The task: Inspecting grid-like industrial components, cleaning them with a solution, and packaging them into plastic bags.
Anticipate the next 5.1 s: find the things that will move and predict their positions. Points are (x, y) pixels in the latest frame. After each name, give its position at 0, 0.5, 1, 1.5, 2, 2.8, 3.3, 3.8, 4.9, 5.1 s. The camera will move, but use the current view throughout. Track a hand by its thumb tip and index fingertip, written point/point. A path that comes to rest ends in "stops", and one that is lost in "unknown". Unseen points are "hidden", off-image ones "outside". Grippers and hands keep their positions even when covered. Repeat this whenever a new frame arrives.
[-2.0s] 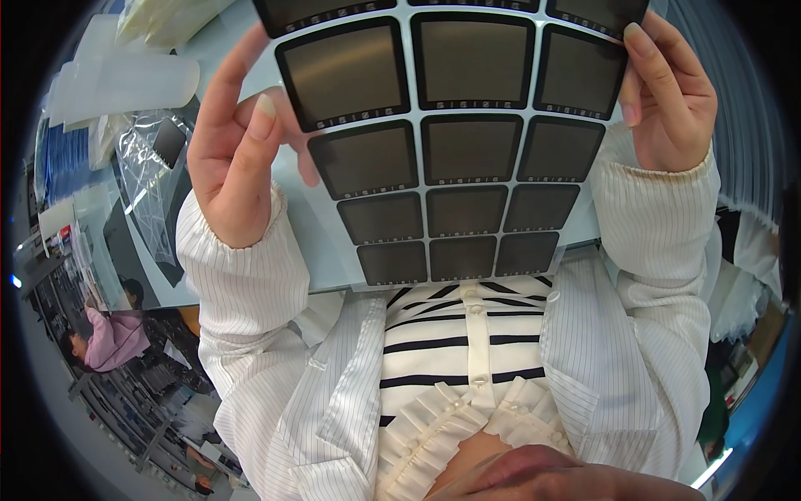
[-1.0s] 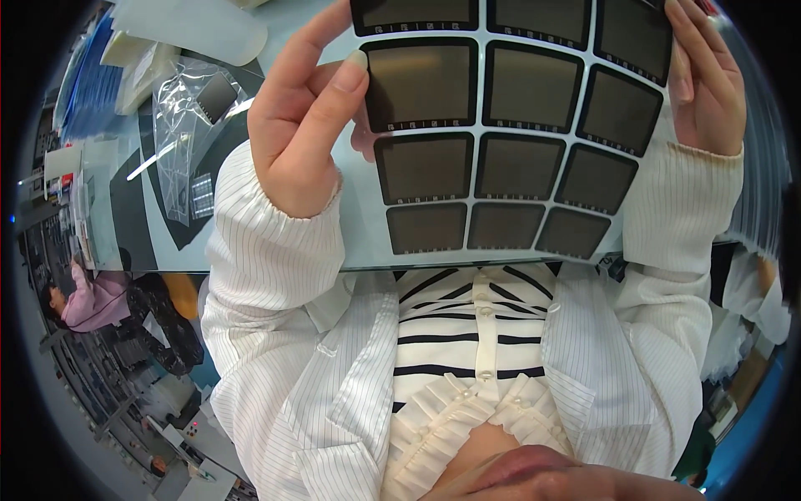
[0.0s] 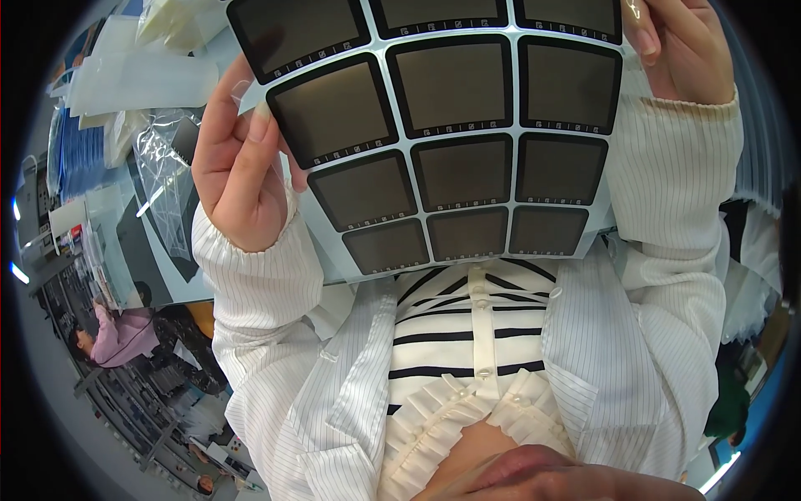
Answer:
clear sheet with grid of dark panels: (453, 94) (433, 121) (425, 127) (413, 131) (403, 150) (422, 124) (424, 101) (435, 75) (421, 70) (413, 59)
single dark black-bordered panel: (453, 84) (437, 129) (424, 118) (407, 111) (381, 111) (343, 113) (286, 174) (306, 171) (272, 138) (265, 155)
left hand: (249, 116)/(245, 45) (297, 170)/(311, 97) (340, 119)/(347, 84) (334, 101)/(283, 57) (399, 131)/(365, 129) (313, 124)/(327, 126) (222, 100)/(218, 137) (240, 77)/(271, 106) (250, 90)/(278, 137) (233, 96)/(274, 131)
right hand: outside outside outside/(589, 31) (465, 117)/(478, 117) (421, 146)/(409, 134) (448, 42)/(458, 59) outside outside outside outside

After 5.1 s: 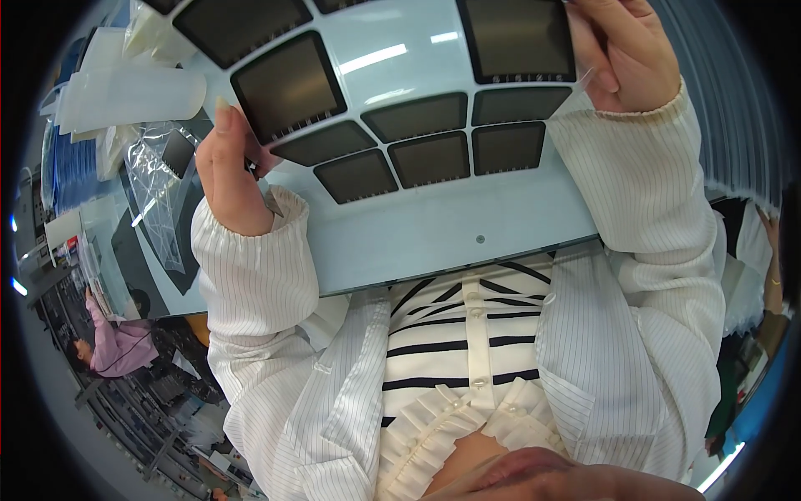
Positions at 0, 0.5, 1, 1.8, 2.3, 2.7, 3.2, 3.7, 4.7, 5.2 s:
clear sheet with grid of dark panels: (403, 65) (441, 69) (437, 64) (467, 65) (463, 69) (439, 74) (435, 72) (447, 72) (450, 66) (450, 57)
single dark black-bordered panel: (253, 167) (281, 207) (277, 214) (278, 219) (275, 215) (256, 210) (253, 212) (256, 214) (262, 227) (256, 225)
left hand: (219, 106)/(262, 141) (269, 118)/(299, 156) (252, 131)/(289, 167) (276, 145)/(299, 171) (275, 138)/(281, 165) (231, 128)/(236, 165) (226, 128)/(233, 166) (237, 139)/(245, 175) (263, 165)/(263, 195) (220, 171)/(263, 188)

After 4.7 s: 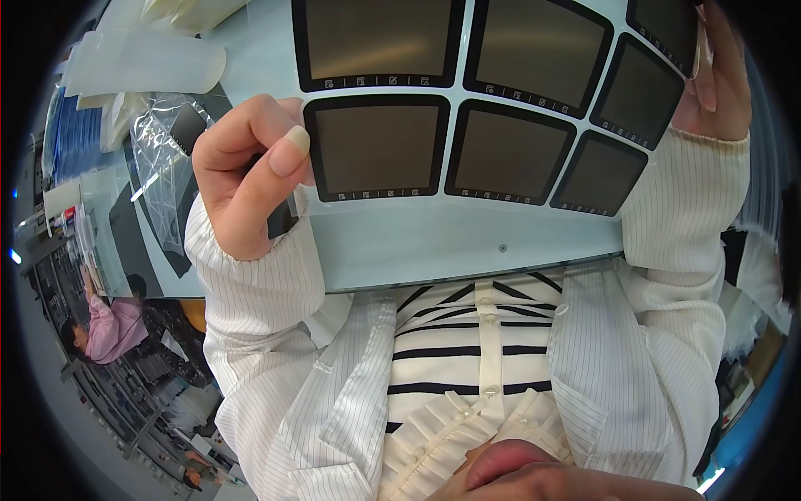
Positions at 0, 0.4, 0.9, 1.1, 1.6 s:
clear sheet with grid of dark panels: (519, 69) (518, 59) (525, 55) (528, 69) (485, 106)
left hand: (293, 146)/(286, 179) (243, 146)/(287, 172) (419, 207)/(422, 199) (444, 228)/(448, 213) (461, 246)/(456, 205)

